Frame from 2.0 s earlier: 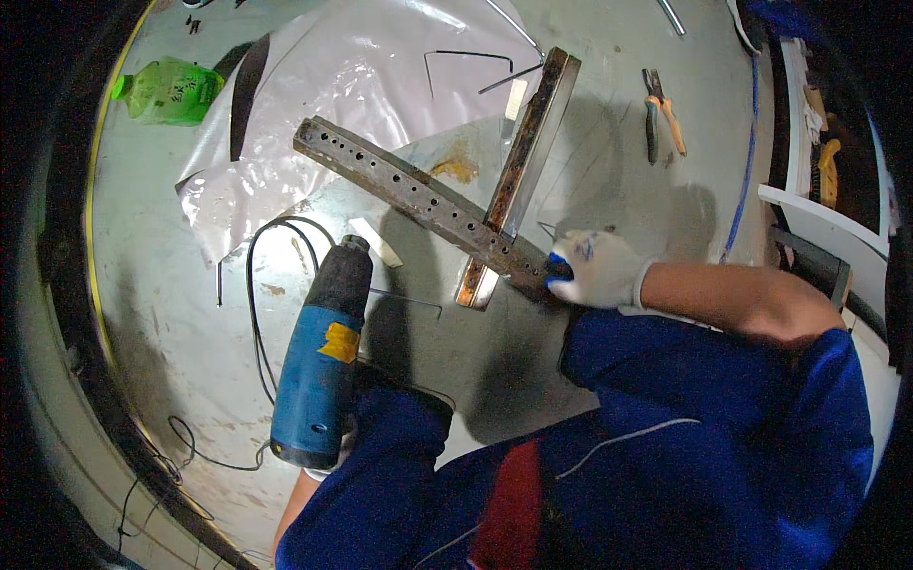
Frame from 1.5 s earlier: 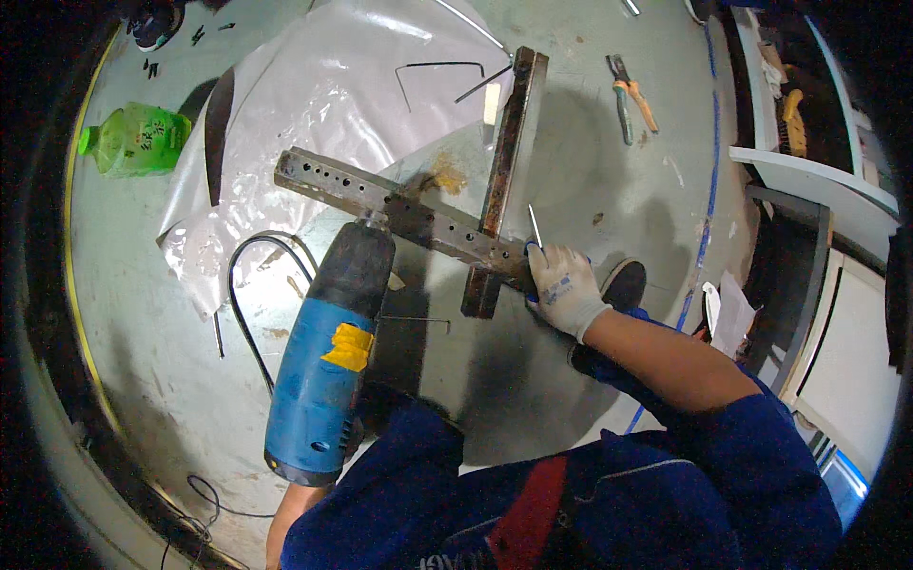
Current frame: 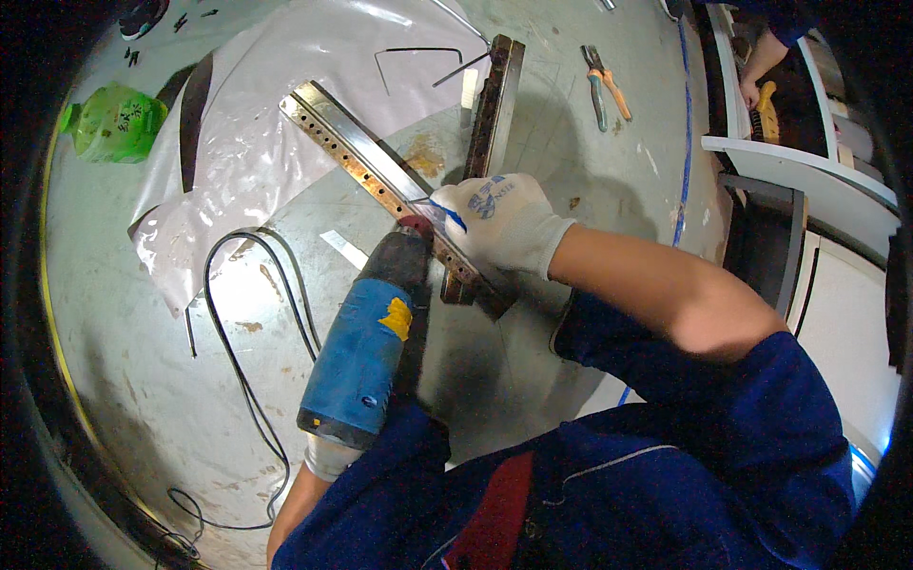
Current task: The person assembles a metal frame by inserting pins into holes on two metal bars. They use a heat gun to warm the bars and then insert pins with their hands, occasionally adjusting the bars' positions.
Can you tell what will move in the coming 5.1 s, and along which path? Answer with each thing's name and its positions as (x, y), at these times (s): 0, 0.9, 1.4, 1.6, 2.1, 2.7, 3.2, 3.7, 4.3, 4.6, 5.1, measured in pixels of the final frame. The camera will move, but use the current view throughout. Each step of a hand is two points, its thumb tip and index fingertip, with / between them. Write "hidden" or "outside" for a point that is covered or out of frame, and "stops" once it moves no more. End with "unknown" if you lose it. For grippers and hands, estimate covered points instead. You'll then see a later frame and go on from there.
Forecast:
blue heat gun: (365, 339) (358, 341) (361, 333) (361, 332) (357, 336) (339, 340) (318, 331) (307, 346) (305, 343) (306, 342) (324, 343)
thin metal pin (hex key): (422, 201) (412, 205) (417, 203) (413, 207) (404, 221) hidden hidden hidden hidden (564, 222) (564, 222)
screwdriver with green and orange handle: hidden hidden hidden hidden (560, 86) (560, 86) (534, 131) (532, 113) (531, 94) (530, 84) (558, 94)
left hand: (382, 387)/(384, 352) (377, 386)/(377, 354) (381, 383)/(380, 352) (381, 384)/(380, 352) (379, 386)/(376, 355) (354, 397)/(347, 369) (324, 406)/(317, 383) (323, 421)/(315, 399) (327, 418)/(318, 398) (326, 420)/(320, 403) (341, 413)/(337, 386)
right hand: (450, 221)/(459, 211) (432, 218)/(441, 223) (443, 214)/(454, 204) (437, 218)/(445, 218) (430, 232)/(438, 232) (475, 225)/(472, 213) (500, 148)/(523, 152) (495, 172)/(510, 149) (509, 140)/(523, 110) (512, 124)/(524, 102) (554, 109)/(561, 105)

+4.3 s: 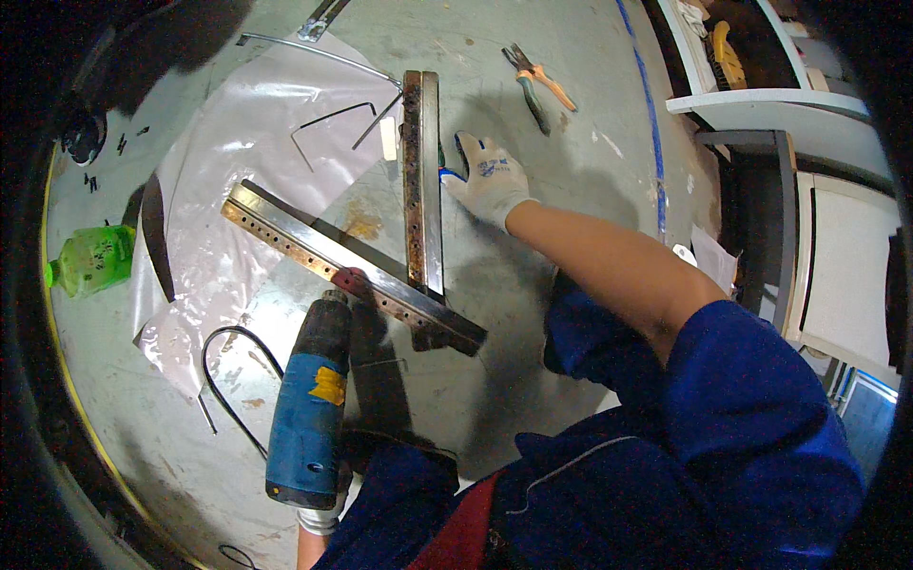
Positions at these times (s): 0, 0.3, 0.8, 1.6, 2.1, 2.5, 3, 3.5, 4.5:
blue heat gun: (311, 402) (312, 400) (320, 404) (350, 392) (349, 391) (347, 387) (344, 387) (345, 388) (358, 381)
screwdriver with green and orange handle: (447, 127) (445, 117) (480, 116) (340, 276) (340, 276) (340, 272) (336, 270) (320, 288) (294, 322)
left hand: (341, 465)/(331, 448) (342, 466)/(334, 452) (346, 462)/(338, 440) (371, 447)/(365, 417) (368, 445)/(362, 415) (367, 443)/(361, 410) (365, 443)/(357, 411) (364, 440)/(355, 405) (344, 417)/(358, 387)
right hand: (452, 172)/(461, 136) (453, 153)/(461, 126) (490, 127)/(500, 117) (407, 273)/(414, 259) (408, 270)/(414, 254) (411, 271)/(405, 248) (409, 268)/(402, 246) (379, 287)/(380, 280) (392, 289)/(397, 273)

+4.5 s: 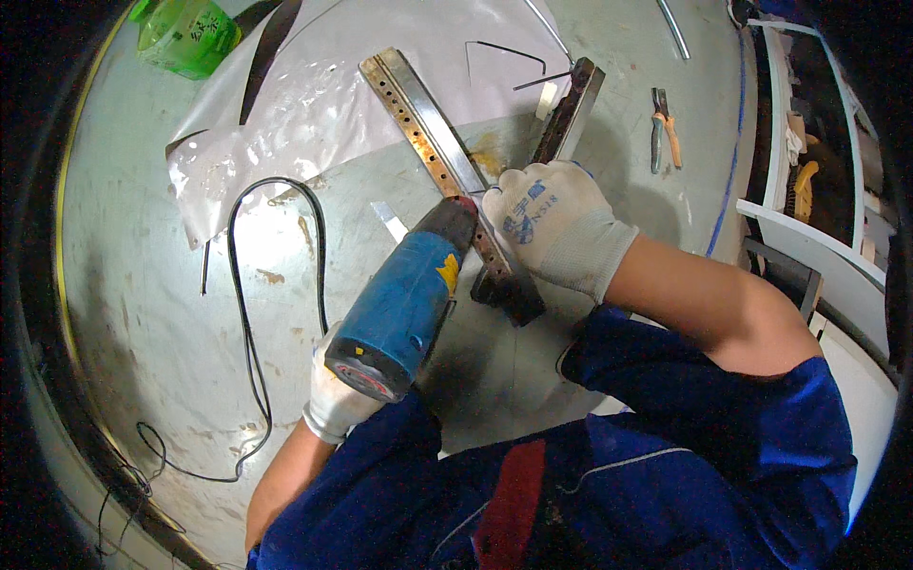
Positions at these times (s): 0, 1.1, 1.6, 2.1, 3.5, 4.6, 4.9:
blue heat gun: (404, 302) (403, 303) (393, 304) (384, 299) (371, 232) (361, 231) (349, 240)
screwdriver with green and orange handle: (479, 192) (477, 187) (504, 185) (507, 194) (602, 106) hidden hidden
left hand: (375, 334)/(396, 309) (373, 339)/(387, 313) (343, 334)/(381, 311) (355, 353)/(366, 315) (368, 324)/(365, 280) (371, 313)/(356, 287) (355, 313)/(340, 289)
right hand: (506, 226)/(515, 215) (494, 196)/(507, 185) (519, 192)/(530, 175) (523, 194)/(523, 183) (613, 116)/(600, 104) outside outside/(559, 1)

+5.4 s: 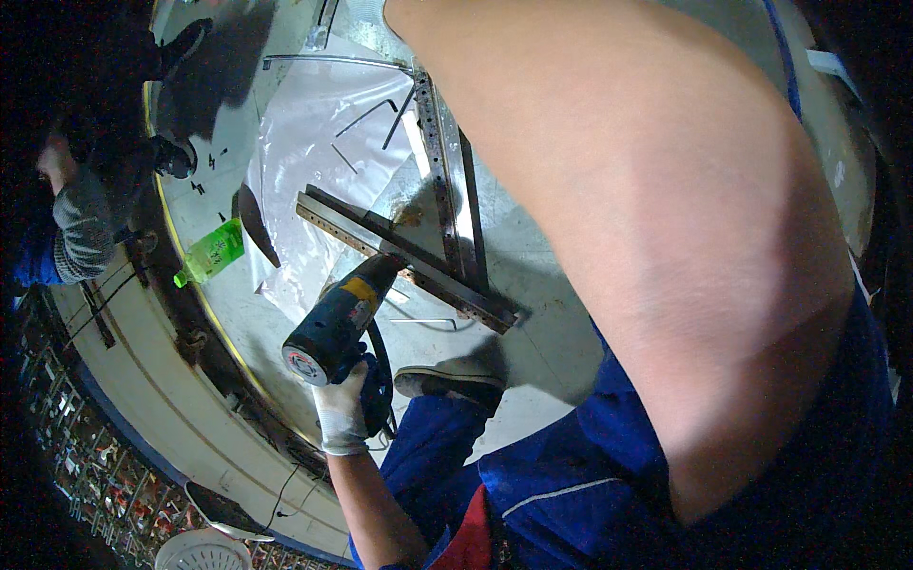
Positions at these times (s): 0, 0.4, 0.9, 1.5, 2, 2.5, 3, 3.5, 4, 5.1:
right hand: (367, 10)/(380, 7) (373, 8)/(385, 4) (382, 3)/outside (388, 5)/outside (372, 1)/outside outside (366, 9)/(381, 2) (375, 11)/(383, 2) (385, 10)/(385, 0) outside

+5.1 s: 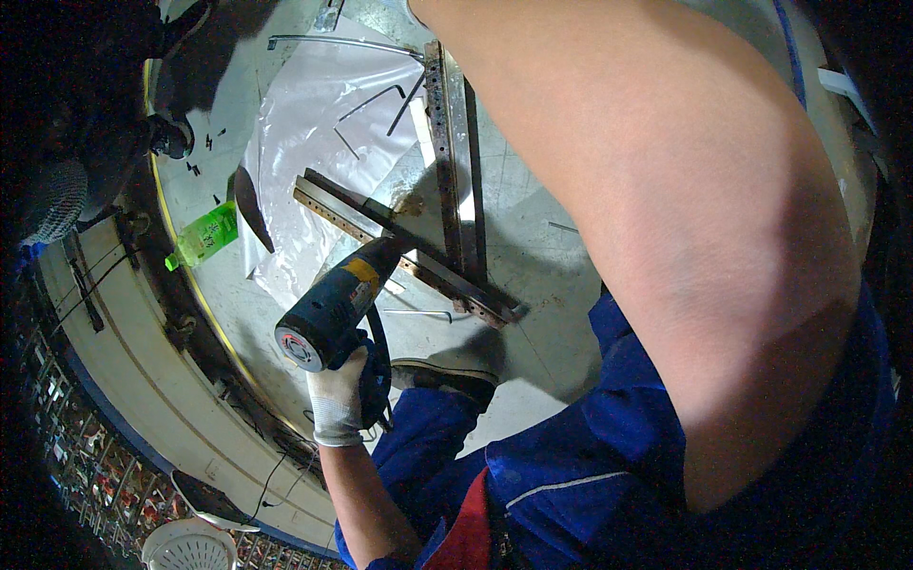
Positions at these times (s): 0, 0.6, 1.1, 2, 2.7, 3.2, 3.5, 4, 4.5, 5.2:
blue heat gun: (337, 304) (338, 303) (339, 303) (282, 372) (274, 375) (261, 340) (253, 339) (260, 320) (256, 326) (256, 326)
screwdriver with green and orange handle: hidden hidden hidden hidden hidden (442, 185) (429, 243) (437, 253) (562, 144) (473, 254)
left hand: (360, 350)/(351, 331) (360, 350)/(352, 330) (363, 348)/(352, 326) (312, 436)/(313, 404) (330, 387)/(306, 389) (296, 342)/(283, 353) (290, 337)/(276, 342) (294, 323)/(274, 325) (358, 320)/(327, 308) (443, 329)/(426, 307)
right hand: outside outside outside outside outside (466, 197)/(453, 164) (454, 258)/(443, 230) (450, 272)/(448, 240) (567, 158)/(575, 130) (485, 266)/(494, 240)

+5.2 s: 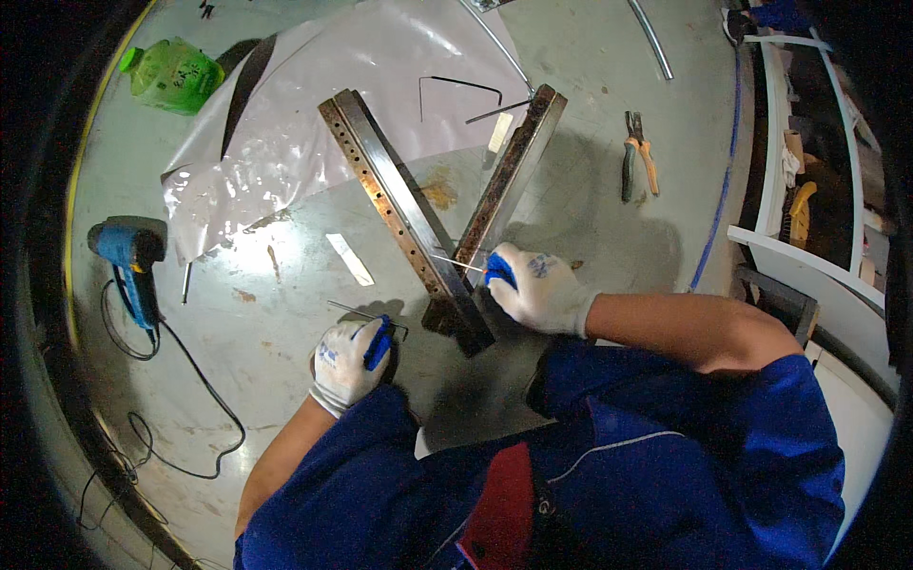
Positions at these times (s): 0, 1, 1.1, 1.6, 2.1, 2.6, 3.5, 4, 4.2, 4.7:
perforated metal bar: (405, 217) (405, 217) (405, 217) (405, 217) (405, 217) (405, 217) (396, 236) (372, 241) (356, 229) (332, 17)
screwdriver with green and orange handle: (481, 269) (436, 269) (440, 262) (433, 270) (428, 261) (454, 270) (476, 334) (466, 348) (480, 320) (488, 279)
left hand: (383, 348)/(378, 316) (393, 347)/(385, 319) (393, 345)/(385, 318) (391, 344)/(382, 316) (390, 344)/(382, 316) (397, 345)/(386, 315) (448, 328)/(452, 319) (422, 304)/(406, 296) (407, 303)/(388, 293) (372, 270)/(285, 226)
right hand: (496, 283)/(504, 264) (434, 285)/(444, 283) (436, 279)/(446, 277) (430, 285)/(441, 287) (422, 281)/(434, 284) (457, 292)/(464, 280) (479, 349)/(477, 356) (471, 365)/(469, 366) (487, 334)/(489, 328) (489, 300)/(487, 285)

